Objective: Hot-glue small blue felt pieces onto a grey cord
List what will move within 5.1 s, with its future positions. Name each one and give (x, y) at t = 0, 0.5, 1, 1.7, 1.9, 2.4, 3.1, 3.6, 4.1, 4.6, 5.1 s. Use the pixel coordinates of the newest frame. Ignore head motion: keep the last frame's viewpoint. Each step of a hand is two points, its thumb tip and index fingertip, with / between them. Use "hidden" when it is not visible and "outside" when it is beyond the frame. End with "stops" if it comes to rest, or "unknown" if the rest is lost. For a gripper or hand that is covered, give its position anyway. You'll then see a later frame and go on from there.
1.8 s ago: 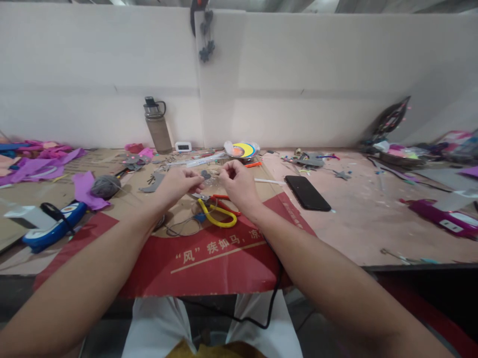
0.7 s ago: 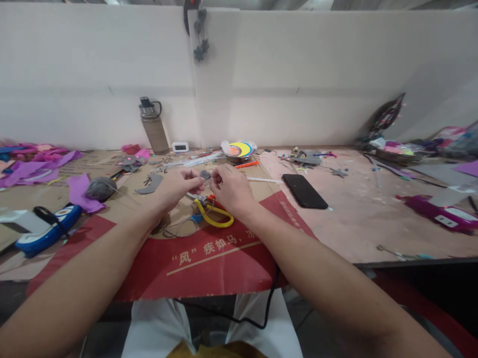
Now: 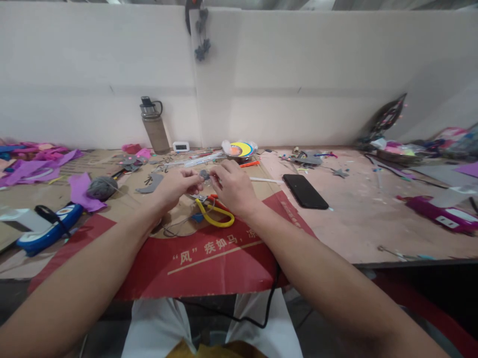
scissors with yellow and red handles: (209, 209) (209, 209) (203, 208) (243, 213) (241, 204) (221, 174) (256, 159) (233, 181) (228, 187) stops
small blue and grey felt piece: (204, 175) (197, 172) (190, 171) (188, 174) (190, 171) (195, 167) (193, 172) (189, 158) (186, 155) stops
thin grey cord: (174, 228) (174, 224) (171, 223) (172, 222) (172, 222) (179, 223) stops
left hand: (207, 178)/(202, 184) (198, 174)/(194, 180) (194, 175)/(189, 180) (192, 177)/(188, 183) (193, 174)/(190, 178) (199, 174)/(200, 176) (192, 175)/(188, 178) (191, 163)/(188, 166) (186, 158)/(186, 164) stops
right hand: (213, 177)/(209, 178) (222, 171)/(217, 172) (222, 216)/(214, 203) (268, 207)/(247, 204) (265, 217)/(245, 204) (223, 193)/(218, 171) (239, 162)/(241, 153) (223, 184)/(217, 184) (221, 191)/(214, 194) stops

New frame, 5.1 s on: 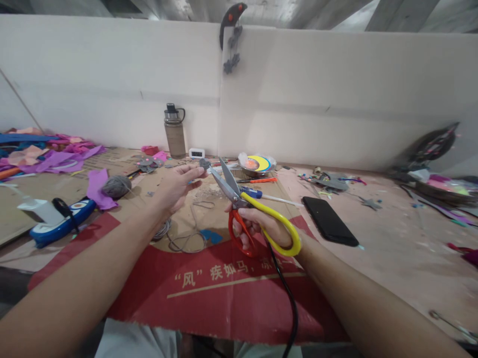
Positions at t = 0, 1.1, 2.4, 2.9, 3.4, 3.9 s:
scissors with yellow and red handles: (249, 209) (248, 210) (249, 209) (239, 202) (241, 199) (240, 196)
left hand: (205, 167)/(203, 173) (211, 173)/(209, 177) stops
right hand: (239, 210)/(229, 211) (236, 208)/(226, 212) (239, 200)/(229, 205) (240, 209)/(235, 193) (245, 205)/(239, 191) (247, 201)/(240, 184)

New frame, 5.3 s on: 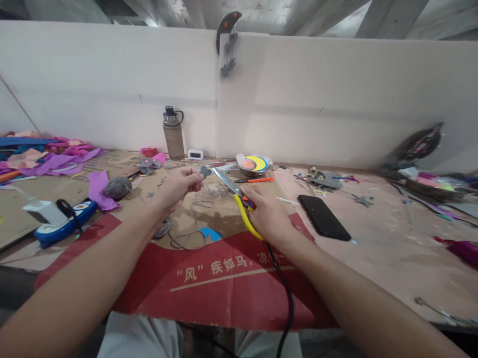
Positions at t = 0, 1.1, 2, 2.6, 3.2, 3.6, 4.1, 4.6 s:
scissors with yellow and red handles: (241, 199) (236, 196) (235, 198) (245, 195) (250, 185) (250, 186) (249, 193) (237, 196)
small blue and grey felt piece: (205, 171) (201, 174) (201, 177) (206, 171) (228, 190) (229, 193) (211, 175) (205, 173)
left hand: (207, 176)/(201, 182) (204, 180)/(196, 182) (204, 182)/(195, 183) (206, 177)/(203, 178) (227, 197)/(221, 203) (229, 196)/(225, 200) (212, 177)/(207, 181) (205, 176)/(203, 177)
right hand: (250, 203)/(238, 188) (245, 201)/(238, 188) (245, 203)/(236, 190) (243, 202)/(238, 185) (232, 191)/(238, 175) (235, 190)/(239, 176) (241, 198)/(237, 181) (246, 203)/(237, 185)

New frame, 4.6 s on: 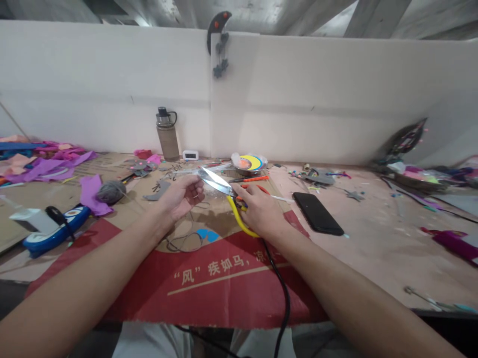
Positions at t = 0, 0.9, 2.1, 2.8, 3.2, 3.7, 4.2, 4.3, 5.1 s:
scissors with yellow and red handles: (232, 196) (231, 196) (247, 195) (246, 197) (258, 191) (304, 234) stops
small blue and grey felt piece: (199, 174) (200, 175) (233, 195) (231, 193) (200, 176) (194, 177) (190, 177) (190, 177) (205, 199)
thin grey cord: (185, 234) (185, 234) (190, 236) (186, 234) (184, 232) (187, 230) (190, 226) (189, 225) (190, 232)
left hand: (200, 178)/(198, 178) (200, 179)/(200, 181) (224, 199)/(227, 198) (230, 195)/(224, 198) (199, 178)/(195, 176) (195, 175)/(192, 173) (194, 176)/(189, 174) (194, 176)/(189, 174) (205, 199)/(203, 195)
right hand: (241, 203)/(231, 185) (240, 202)/(230, 186) (234, 190)/(233, 182) (233, 189)/(236, 184) (242, 187)/(245, 193) (304, 234)/(306, 229) (207, 203)/(204, 205) (203, 201)/(200, 202) (218, 192)/(219, 193)

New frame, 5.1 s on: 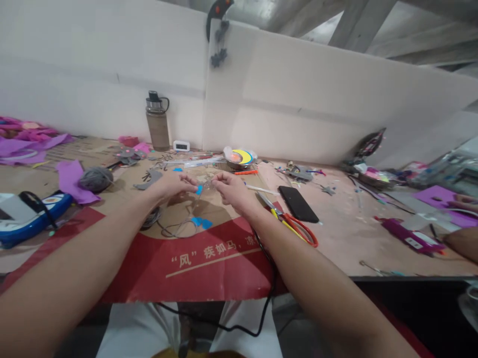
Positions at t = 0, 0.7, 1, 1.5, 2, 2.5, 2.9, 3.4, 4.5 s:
thin grey cord: (184, 221) (184, 218) (174, 205) (172, 205) (169, 195) (178, 206) (190, 177) (211, 182) (203, 188)
left hand: (198, 190)/(196, 186) (216, 179)/(212, 187) (194, 170)/(187, 176) (188, 174)/(183, 179) (163, 138)/(166, 146) (205, 180)/(200, 187) (177, 169)/(175, 174) (218, 176)/(221, 181) (214, 180)/(208, 187)
right hand: (212, 183)/(213, 184) (215, 180)/(213, 181) (213, 181)/(207, 180) (238, 163)/(237, 158) (199, 195)/(197, 195) (199, 188)/(202, 171) (215, 178)/(215, 183) (215, 182)/(212, 187) (223, 173)/(221, 178)

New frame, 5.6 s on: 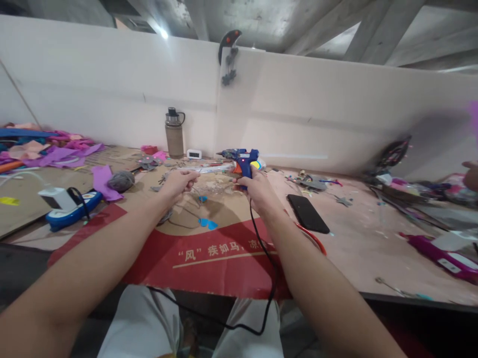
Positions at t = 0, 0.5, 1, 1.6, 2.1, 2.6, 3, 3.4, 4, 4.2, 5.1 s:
blue hot glue gun: (243, 160) (230, 167) (230, 167) (230, 166) (230, 166) (236, 166) (243, 184) hidden hidden hidden hidden
thin grey cord: (193, 196) (196, 192) (196, 191) (196, 191) (196, 191) (197, 191) (196, 196) (203, 191) (211, 188) (212, 188) (217, 188)
left hand: (201, 174)/(198, 178) (199, 172)/(197, 176) (201, 172)/(199, 176) (202, 171)/(200, 175) (202, 171)/(201, 174) (204, 171)/(202, 173) (207, 170)/(205, 175) (211, 170)/(209, 175) (217, 180)/(211, 187) (217, 179)/(213, 187) (219, 184)/(218, 189)
right hand: (238, 180)/(237, 167) (224, 180)/(225, 177) (224, 182)/(225, 179) (224, 181)/(226, 178) (224, 182)/(226, 178) (232, 179)/(236, 174) (235, 187)/(240, 190) (229, 173)/(227, 171) (218, 177)/(217, 177) (221, 177)/(221, 181) (225, 173)/(227, 181)

